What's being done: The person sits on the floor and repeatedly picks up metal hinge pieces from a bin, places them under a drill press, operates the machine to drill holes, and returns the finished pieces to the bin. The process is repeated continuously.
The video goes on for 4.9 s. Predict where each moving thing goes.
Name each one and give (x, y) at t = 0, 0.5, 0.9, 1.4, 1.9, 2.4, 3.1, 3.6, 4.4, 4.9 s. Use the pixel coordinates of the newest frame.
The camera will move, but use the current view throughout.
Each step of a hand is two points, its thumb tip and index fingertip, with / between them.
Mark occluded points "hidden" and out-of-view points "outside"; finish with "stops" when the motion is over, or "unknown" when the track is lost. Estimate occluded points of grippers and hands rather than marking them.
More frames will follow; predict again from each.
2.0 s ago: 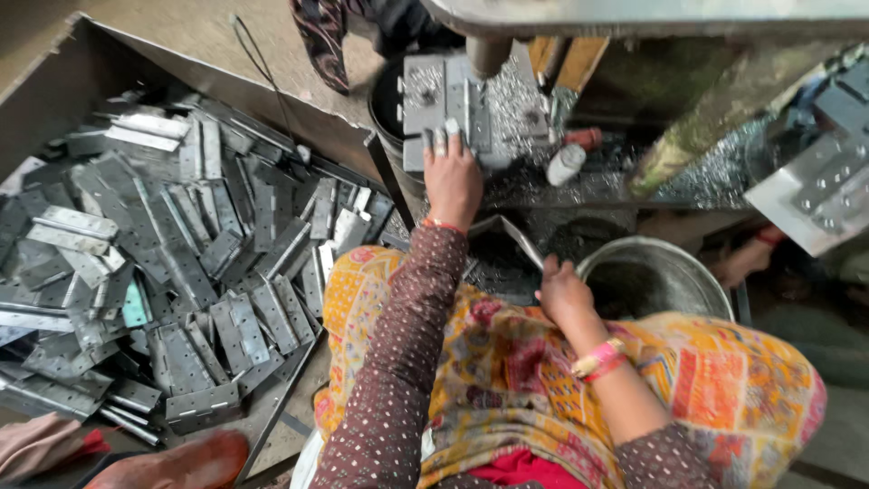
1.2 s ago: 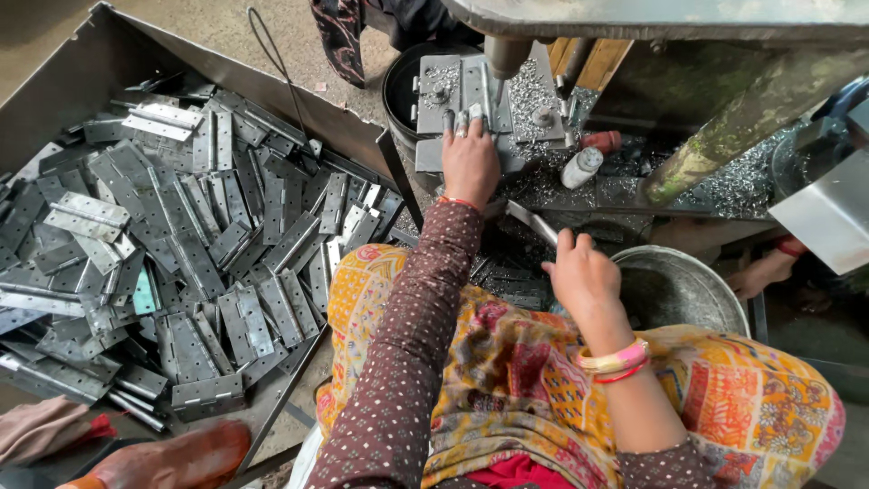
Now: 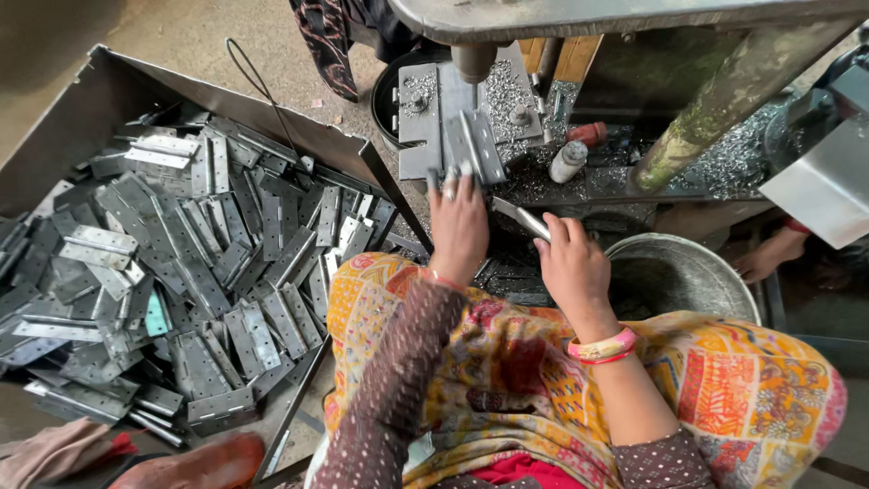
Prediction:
steel hinge: (474, 147) (446, 124) (421, 145) (464, 134) (465, 135) (462, 130) (464, 106) (460, 98) (462, 79) (465, 84)
steel hinge: (291, 319) (291, 319) (291, 319) (291, 319) (291, 319) (291, 319) (291, 319) (291, 319) (291, 319) (277, 308)
left hand: (476, 196)/(479, 180) (460, 149)/(459, 140) (439, 172)/(409, 149) (475, 176)/(463, 159) (463, 179)/(458, 159) (459, 163)/(452, 144) (467, 151)/(465, 143) (463, 149)/(461, 146) (460, 144)/(463, 140) (299, 313)/(266, 303)
right hand: (537, 241)/(547, 214) (542, 245)/(550, 219) (539, 245)/(546, 223) (538, 250)/(548, 226) (539, 283)/(562, 257) (532, 286)/(559, 256) (529, 284)/(555, 255) (533, 283)/(557, 250) (535, 291)/(565, 258) (543, 259)/(564, 242)

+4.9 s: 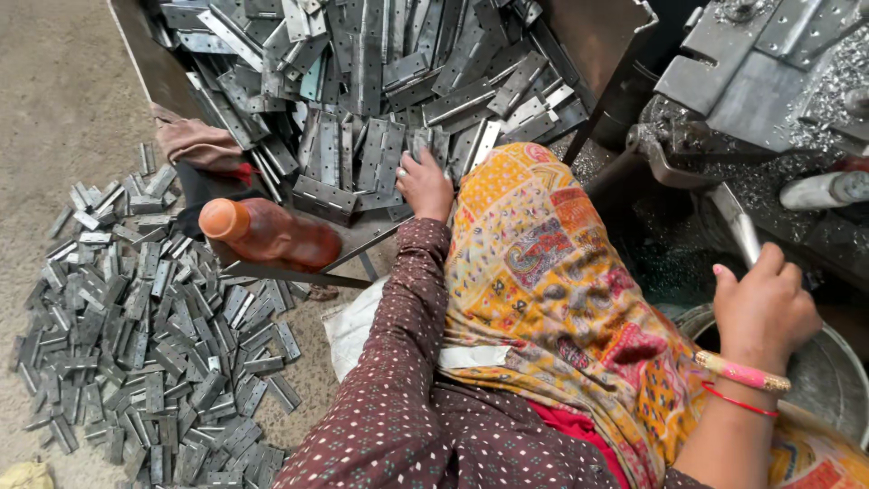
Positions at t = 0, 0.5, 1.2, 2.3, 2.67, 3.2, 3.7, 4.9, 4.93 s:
bent metal drill press lever: (733, 217) (741, 217) (743, 234) (737, 229) (712, 241) (699, 250) (701, 246) (764, 239) (762, 238)
steel hinge: (801, 24) (801, 24) (801, 24) (833, 2) hidden hidden hidden hidden hidden
steel hinge: (424, 149) (429, 146) (702, 69) (782, 86) (790, 71) (790, 63) (807, 29) (712, 101) (711, 110)
left hand: (435, 167)/(415, 138) (434, 167)/(396, 139) (685, 92)/(671, 52) (742, 127)/(747, 105) (754, 117)/(754, 97) (743, 118)/(745, 105) (761, 82)/(752, 85) (693, 152)/(689, 114) (700, 158)/(699, 118)
right hand: (720, 273)/(764, 273) (722, 267)/(768, 266) (719, 279)/(768, 266) (697, 287)/(750, 284) (678, 296)/(735, 285) (664, 305)/(726, 283) (661, 304)/(731, 276) (740, 264)/(808, 246) (739, 264)/(806, 247)

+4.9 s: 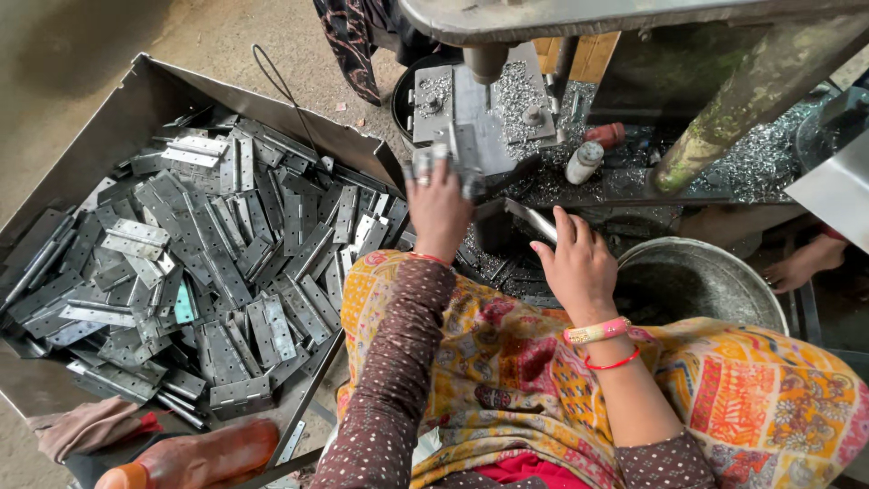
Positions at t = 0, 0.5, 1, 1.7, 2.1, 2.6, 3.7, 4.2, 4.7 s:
steel hinge: (455, 152) (477, 123) (473, 108) (471, 94) (469, 76) (480, 91) (480, 91) (480, 91) (473, 75)
steel hinge: hidden hidden hidden hidden hidden hidden (307, 221) (462, 159) (479, 135)
left hand: (468, 186)/(448, 163) (481, 163)/(471, 141) (473, 138)/(466, 120) (471, 137)/(470, 135) (467, 120)/(468, 121) (300, 265)/(290, 252) (323, 245)/(300, 225) (447, 173)/(426, 147) (484, 166)/(475, 143)
right hand: (535, 242)/(558, 207) (542, 290)/(566, 251) (545, 290)/(564, 232) (540, 286)/(562, 228) (537, 306)/(564, 241) (562, 243)/(570, 222) (551, 238)/(564, 221) (552, 246)/(561, 227) (555, 259)/(568, 238)

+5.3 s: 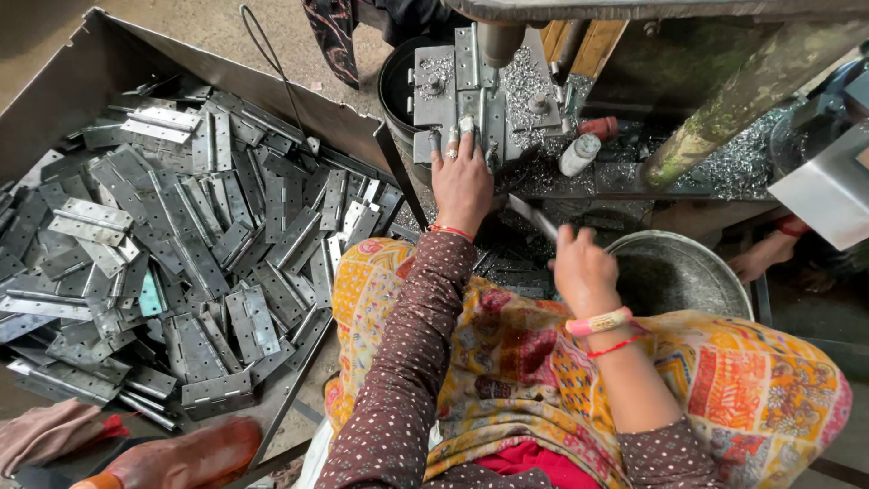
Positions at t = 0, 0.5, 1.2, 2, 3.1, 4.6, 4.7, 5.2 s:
bent metal drill press lever: (532, 215) (534, 212) (532, 235) (530, 219) (540, 218) (531, 220) (530, 230) (532, 234)
steel hinge: (481, 125) (479, 103) (484, 90) (472, 81) (497, 137) (480, 125) (481, 123) (478, 109)
left hand: (479, 166)/(475, 145) (479, 145)/(474, 130) (488, 135)/(485, 129) (465, 118)/(467, 120) (482, 149)/(478, 140) (478, 169)/(473, 155) (477, 168)/(472, 153) (476, 146)/(472, 136)
right hand: (548, 271)/(572, 248) (549, 268)/(570, 243) (540, 292)/(567, 243) (539, 277)/(565, 232) (543, 246)/(568, 210) (538, 278)/(566, 243) (535, 288)/(564, 244) (537, 293)/(564, 245)

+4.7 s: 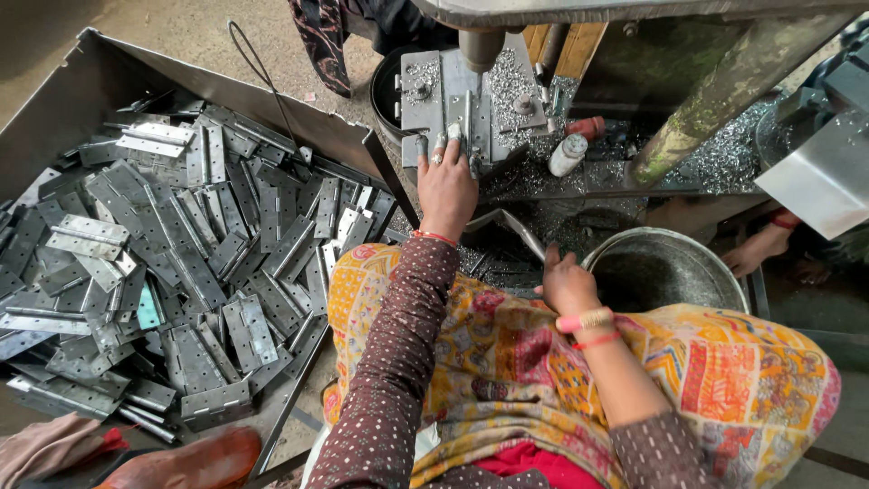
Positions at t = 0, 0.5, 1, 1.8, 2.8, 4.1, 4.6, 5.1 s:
bent metal drill press lever: (521, 231) (524, 235) (523, 233) (537, 231) (536, 208) (528, 232) (527, 238) (523, 238)
steel hinge: (468, 126) (465, 112) (469, 89) (470, 76) (471, 91) (460, 62) (462, 55) hidden
steel hinge: (250, 333) (250, 333) (250, 333) hidden (235, 321) (469, 128) (470, 111) (462, 90)
left hand: (466, 171)/(461, 156) (465, 149)/(460, 139) (474, 130)/(471, 131) (461, 143)/(460, 144) (242, 341)/(227, 331) (472, 171)/(466, 155) (469, 151)/(465, 142) (468, 135)/(466, 130)
right hand: (529, 288)/(555, 244) (531, 294)/(555, 244) (532, 289)/(554, 235) (539, 287)/(564, 249) (553, 246)/(567, 223) (535, 291)/(559, 243) (531, 302)/(556, 248) (527, 297)/(554, 243)

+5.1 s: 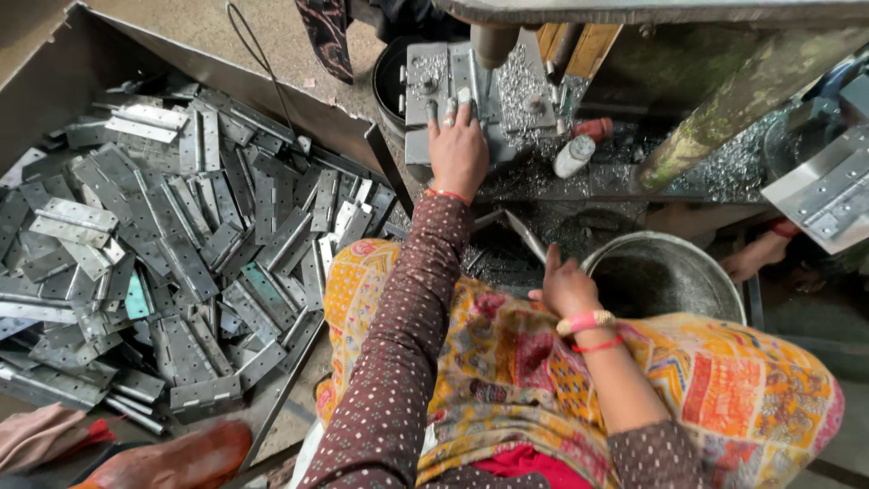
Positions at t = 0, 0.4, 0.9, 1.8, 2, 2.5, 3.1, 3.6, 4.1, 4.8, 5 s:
bent metal drill press lever: (525, 234) (525, 233) (525, 212) (532, 217) (529, 216) (523, 230) (526, 214) (525, 221) (535, 229) (527, 203) (526, 204)
steel hinge: (472, 79) (467, 76) (472, 107) (450, 129) (474, 132) (472, 123) (472, 95) (471, 87) (474, 73) (463, 78) (463, 78)
left hand: (476, 126)/(473, 121) (462, 115)/(463, 119) (477, 149)/(476, 148) (466, 154)/(443, 140) (480, 163)/(469, 141) (471, 162)/(466, 142) (474, 137)/(471, 134) (463, 133)/(467, 135) (446, 144)/(442, 123) (280, 249)/(266, 220) (288, 255)/(274, 229)
right hand: (527, 292)/(556, 239) (531, 294)/(560, 241) (534, 255)/(553, 220) (538, 250)/(555, 219) (539, 251)/(555, 220) (529, 290)/(556, 236) (534, 271)/(557, 226) (533, 278)/(559, 233) (533, 278)/(563, 252) (551, 242)/(564, 221) (549, 242)/(562, 220)

